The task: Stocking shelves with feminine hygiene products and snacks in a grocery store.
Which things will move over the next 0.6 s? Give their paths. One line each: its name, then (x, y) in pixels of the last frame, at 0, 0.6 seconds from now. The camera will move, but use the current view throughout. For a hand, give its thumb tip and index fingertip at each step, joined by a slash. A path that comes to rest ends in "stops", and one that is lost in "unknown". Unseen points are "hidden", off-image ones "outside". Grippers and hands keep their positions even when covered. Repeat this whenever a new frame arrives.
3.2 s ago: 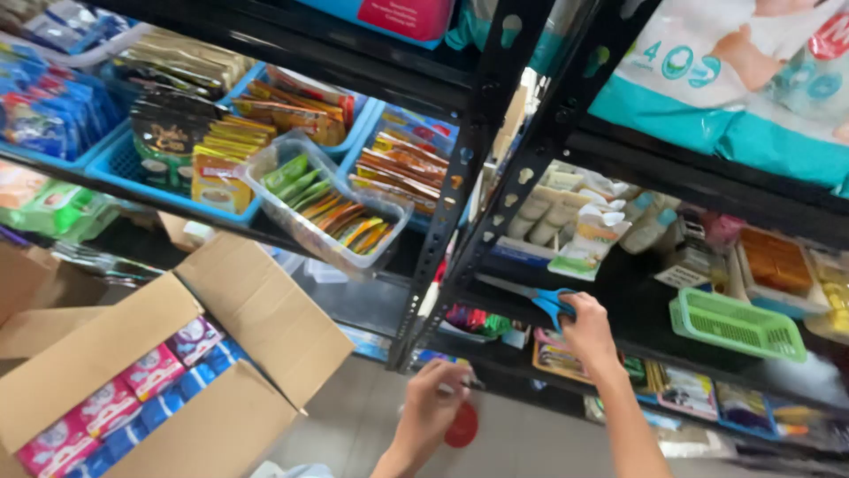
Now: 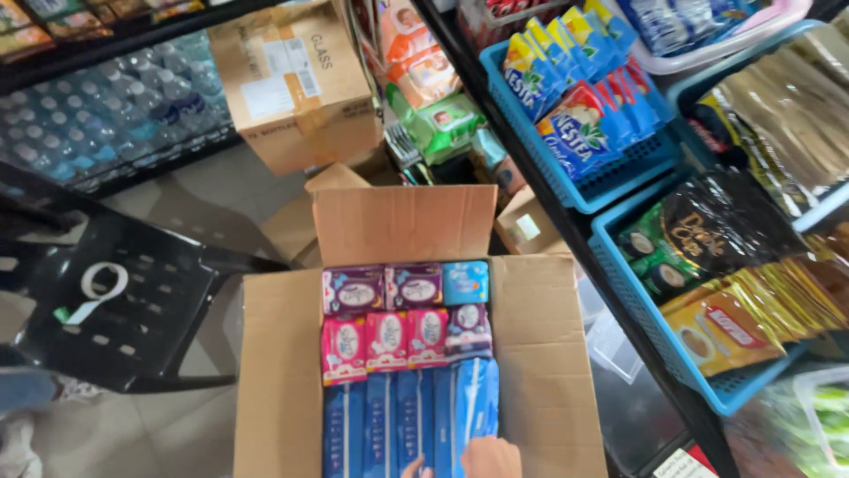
light blue Modess maternity pack: (476, 412) (442, 445)
right hand: (466, 453)/(471, 452) outside/(538, 453)

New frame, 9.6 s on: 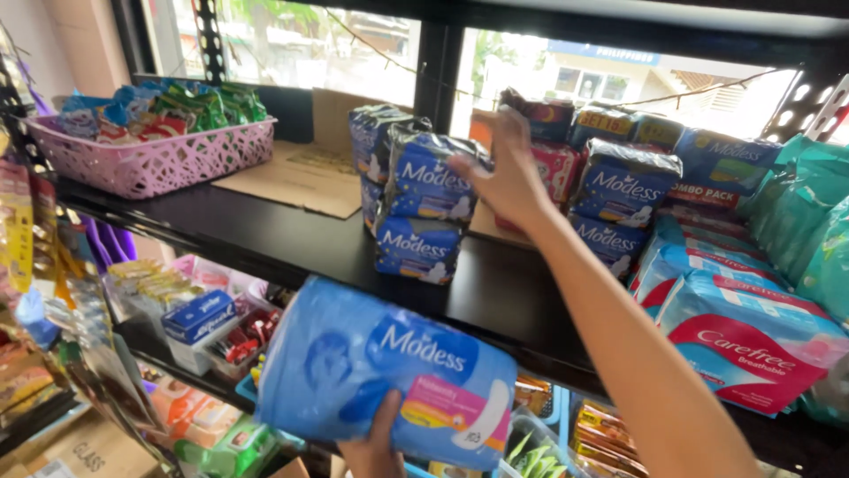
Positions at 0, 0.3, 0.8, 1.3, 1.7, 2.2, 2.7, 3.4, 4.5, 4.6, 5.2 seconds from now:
light blue Modess maternity pack: hidden (376, 328) (459, 269) (488, 259) (414, 229) (334, 202) (393, 214) (454, 261) (342, 293) (344, 291) (430, 212)
navy and black Modess pack: (432, 178) (432, 178) (432, 178) (458, 133) (458, 143) (403, 161) (220, 201) stops
navy and black Modess pack: (418, 248) (418, 248) hidden hidden hidden hidden hidden (367, 223) hidden hidden (315, 181)
navy and black Modess pack: (624, 183) (624, 183) (615, 186) (619, 187) (612, 187) (608, 187) (605, 191) (573, 217) (370, 211) stops
navy and black Modess pack: (608, 246) (608, 246) (608, 246) (608, 246) (608, 246) (608, 246) (608, 246) (608, 246) (486, 242) (462, 239) (454, 198)
right hand: (449, 175)/(474, 127) (586, 168)/(642, 120) (602, 177)/(630, 157) (621, 171)/(645, 152) (603, 164)/(630, 151) (611, 163)/(632, 161) (605, 166)/(631, 156) (569, 192)/(591, 172) (478, 204)/(499, 192) (459, 208)/(477, 200) (625, 177)/(645, 127)

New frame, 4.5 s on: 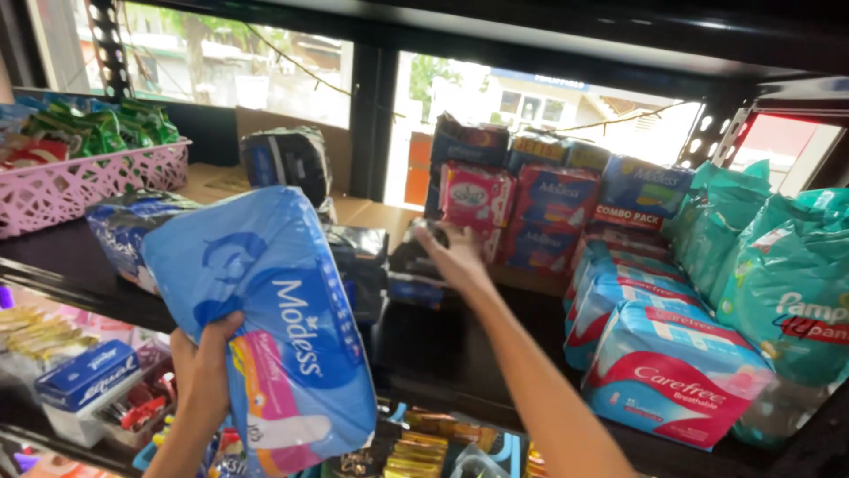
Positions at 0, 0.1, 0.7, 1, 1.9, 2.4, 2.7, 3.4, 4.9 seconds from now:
light blue Modess maternity pack: (272, 329) (276, 326) (367, 239) (454, 197) (417, 171) (410, 175) (489, 160) (518, 180) (522, 218)
navy and black Modess pack: hidden hidden (232, 215) (289, 195) stops
navy and black Modess pack: (422, 270) (398, 268) (397, 238) (396, 225) stops
red and blue Modess pack: (554, 199) (554, 199) (554, 199) (536, 187) hidden hidden (422, 167) stops
left hand: (233, 319)/(240, 314) (230, 306)/(238, 303) (330, 232)/(323, 217) (427, 184)/(430, 190) (413, 181)/(396, 174) (404, 179)/(399, 174) (480, 166)/(470, 155) (483, 179)/(465, 153) (461, 218)/(463, 192)
right hand: (417, 229)/(438, 216) (398, 233)/(418, 224) (557, 199)/(572, 152) (548, 237)/(543, 158) (447, 178)/(459, 153) (525, 154)/(528, 140) (523, 195)/(529, 146) (550, 195)/(547, 153) (553, 227)/(536, 193)

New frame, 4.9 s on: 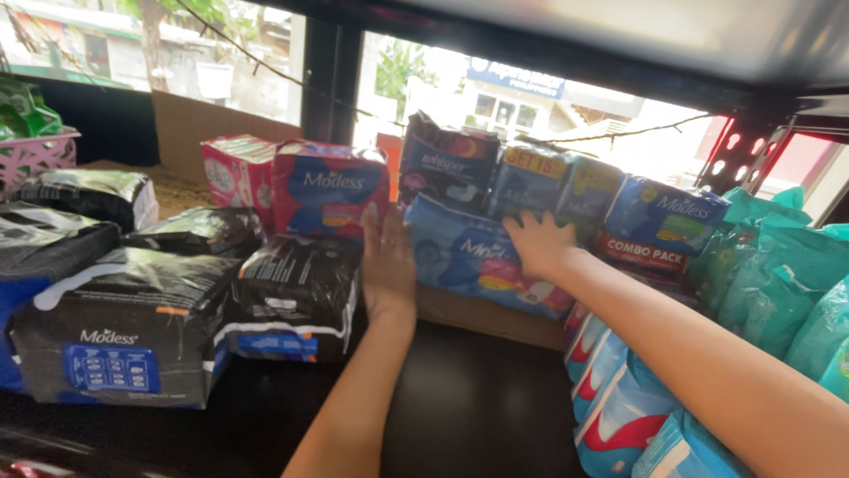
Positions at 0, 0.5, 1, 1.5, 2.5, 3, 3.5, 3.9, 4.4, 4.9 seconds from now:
light blue Modess maternity pack: (488, 256) (482, 257) (489, 256) (484, 273) hidden hidden hidden hidden (494, 244) (494, 244)
pink sanitary pad pack: (239, 170) (193, 166) (104, 120) stops
red and blue Modess pack: (330, 189) (291, 178) (288, 176) (273, 147) stops
red and blue Modess pack: hidden hidden (303, 221) (302, 199) stops
left hand: (405, 256)/(409, 219) (366, 259)/(372, 216) (376, 243)/(373, 216) (433, 279)/(436, 236) outside unknown
right hand: (529, 268)/(507, 221) (523, 266)/(502, 218) (489, 235)/(504, 197) (490, 234)/(491, 214) outside outside outside outside outside outside

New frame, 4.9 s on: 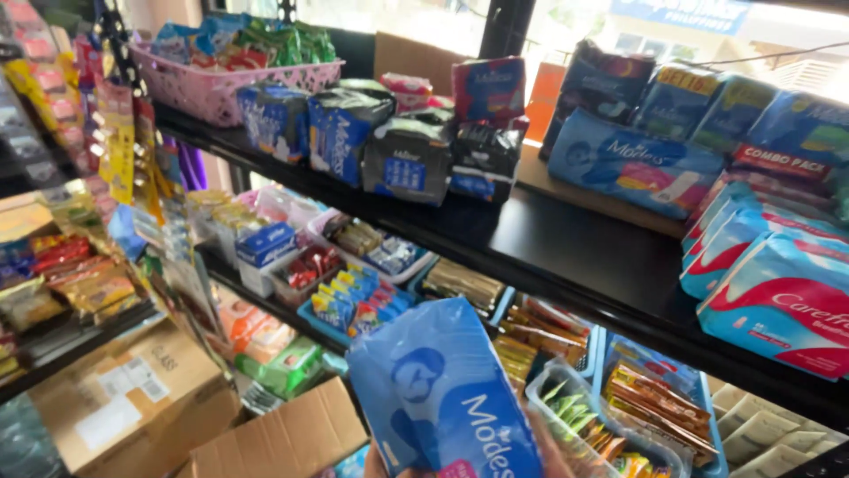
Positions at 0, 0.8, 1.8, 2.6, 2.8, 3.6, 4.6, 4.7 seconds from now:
light blue Modess maternity pack: (444, 405) (611, 115) (653, 114) (642, 112) (644, 112) (656, 125) hidden hidden
left hand: outside/(372, 442) (596, 143)/(557, 121) (569, 194)/(571, 145) (579, 184)/(580, 129) (575, 196)/(593, 142) (580, 192)/(593, 140) (505, 331)/(501, 327) (424, 437)/(422, 435)
right hand: outside/(528, 441) (644, 136)/(646, 79) (669, 120)/(673, 79) (669, 115)/(671, 63) (663, 132)/(663, 81) (644, 122)/(680, 59) (556, 363)/(541, 317) (499, 466)/(481, 431)

